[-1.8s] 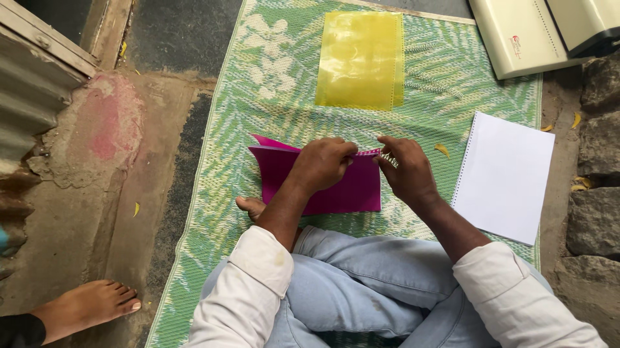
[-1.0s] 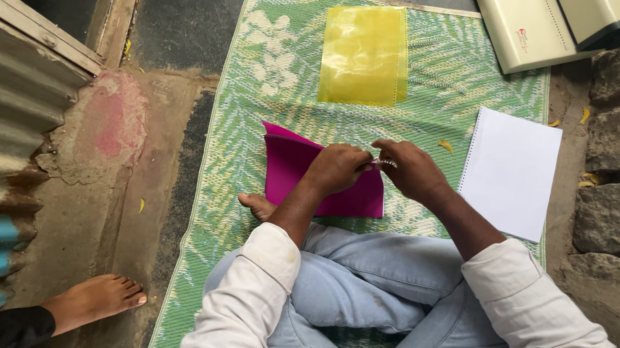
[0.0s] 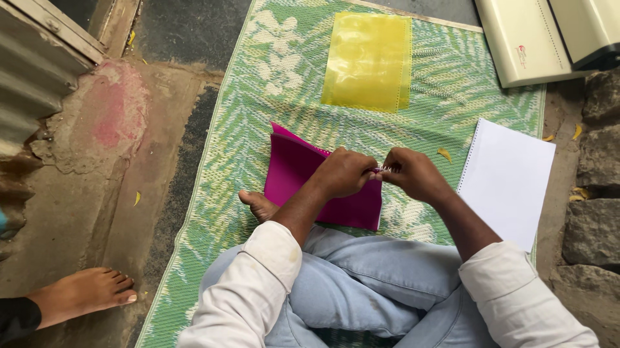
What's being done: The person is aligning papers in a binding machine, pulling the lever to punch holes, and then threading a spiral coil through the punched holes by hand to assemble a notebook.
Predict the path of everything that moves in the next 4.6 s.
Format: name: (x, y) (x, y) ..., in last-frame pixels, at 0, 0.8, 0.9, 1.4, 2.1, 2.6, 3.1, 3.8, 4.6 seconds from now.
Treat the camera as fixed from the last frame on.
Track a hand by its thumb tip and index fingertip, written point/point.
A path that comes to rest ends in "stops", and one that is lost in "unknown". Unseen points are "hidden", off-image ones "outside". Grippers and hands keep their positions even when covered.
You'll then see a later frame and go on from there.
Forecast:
magenta-covered paper stack: (323, 189) (316, 184) (317, 183) (317, 182) (338, 175) (322, 185) (322, 183) (325, 184) (321, 204)
white spiral coil: (389, 169) (380, 169) (379, 170) (383, 168) (394, 144) (382, 161) (380, 164) (378, 167) hidden
left hand: (375, 174)/(373, 169) (373, 173)/(372, 170) (374, 173)/(372, 170) (378, 173)/(374, 171) (384, 150)/(385, 145) (373, 165)/(372, 160) (372, 169)/(369, 167) (374, 169)/(369, 168) (347, 178)/(342, 179)
right hand: (376, 178)/(389, 171) (380, 173)/(384, 171) (380, 172)/(384, 170) (380, 172)/(388, 168) (390, 156)/(398, 159) (384, 168)/(386, 162) (382, 161)/(382, 168) (382, 166)/(381, 166) (352, 188)/(372, 180)

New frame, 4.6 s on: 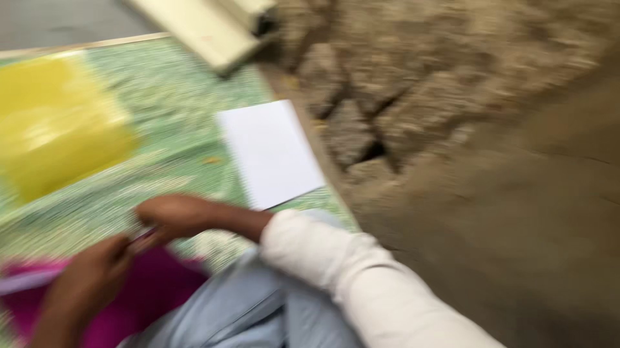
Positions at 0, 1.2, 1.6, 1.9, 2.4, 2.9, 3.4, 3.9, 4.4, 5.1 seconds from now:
magenta-covered paper stack: (121, 300) (77, 301) (79, 299) (79, 300) (77, 299) (73, 301) (68, 301) (119, 258) (137, 248) (28, 180)
white spiral coil: hidden (124, 227) (123, 225) (129, 229) (132, 224) (128, 227) (126, 217) (154, 180) (168, 173) (164, 142)
left hand: (128, 250)/(126, 254) (119, 239)/(115, 242) (118, 238)/(117, 239) (124, 237)/(121, 238) (122, 237)/(121, 234) (123, 235)/(120, 230) (112, 231)/(108, 226) (43, 254)/(28, 254) (54, 276)/(44, 258) outside
right hand: (127, 263)/(151, 233) (122, 231)/(132, 227) (119, 226)/(130, 231) (126, 236)/(132, 223) (130, 226)/(135, 216) (129, 232)/(140, 220) (119, 233)/(124, 211) (148, 185)/(152, 182) (167, 183)/(167, 176) (155, 153)/(144, 147)

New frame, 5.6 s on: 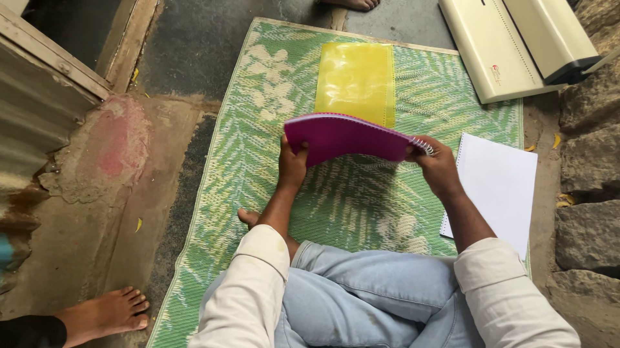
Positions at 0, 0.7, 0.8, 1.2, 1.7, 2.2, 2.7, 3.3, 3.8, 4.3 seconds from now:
magenta-covered paper stack: (349, 136) (337, 203) (337, 202) (326, 205) stops
white spiral coil: (423, 146) (396, 173) (396, 174) (393, 182) (378, 177) stops
left hand: (307, 140)/(298, 130) (291, 182)/(280, 179) (296, 175)/(275, 161) (371, 182)/(374, 175) (373, 176)/(372, 175) (375, 178)/(374, 179) (380, 180)/(377, 176) (376, 179)/(378, 173) stops
right hand: (409, 151)/(404, 143) (387, 182)/(385, 171) (386, 181)/(383, 173) (384, 189)/(381, 185) (378, 180)/(382, 178) (376, 179)/(380, 177) (382, 175)/(385, 179) (380, 180)/(385, 181) stops

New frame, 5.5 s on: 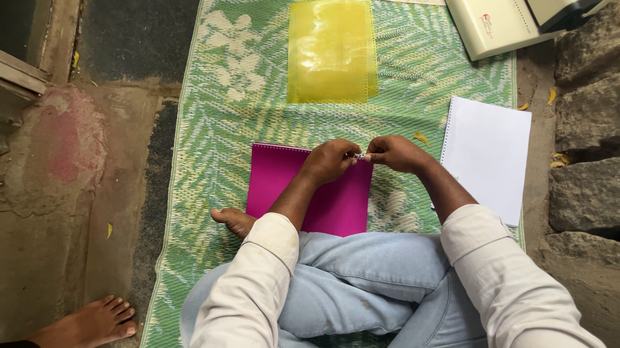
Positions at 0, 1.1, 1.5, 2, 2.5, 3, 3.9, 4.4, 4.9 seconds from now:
right hand: (365, 158)/(370, 159) (355, 154)/(357, 156) (361, 153)/(358, 156) (359, 151)/(357, 160) (359, 152)/(356, 161) (357, 152)/(362, 158) (360, 161)/(367, 151) (361, 152)/(367, 153) (363, 155)/(372, 153)

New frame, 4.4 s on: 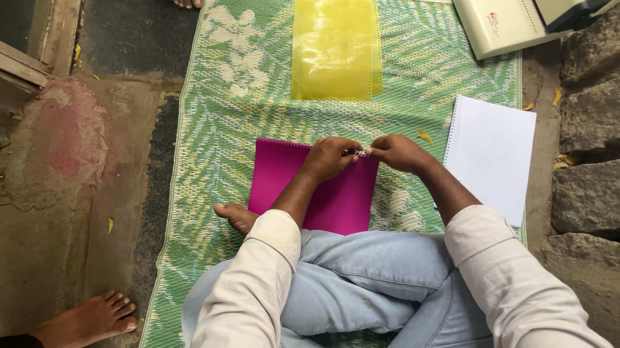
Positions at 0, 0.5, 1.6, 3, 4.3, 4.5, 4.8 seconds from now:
left hand: (357, 157)/(360, 147) (355, 157)/(358, 147) (347, 157)/(353, 147) (346, 154)/(349, 146) (340, 153)/(345, 144) stops

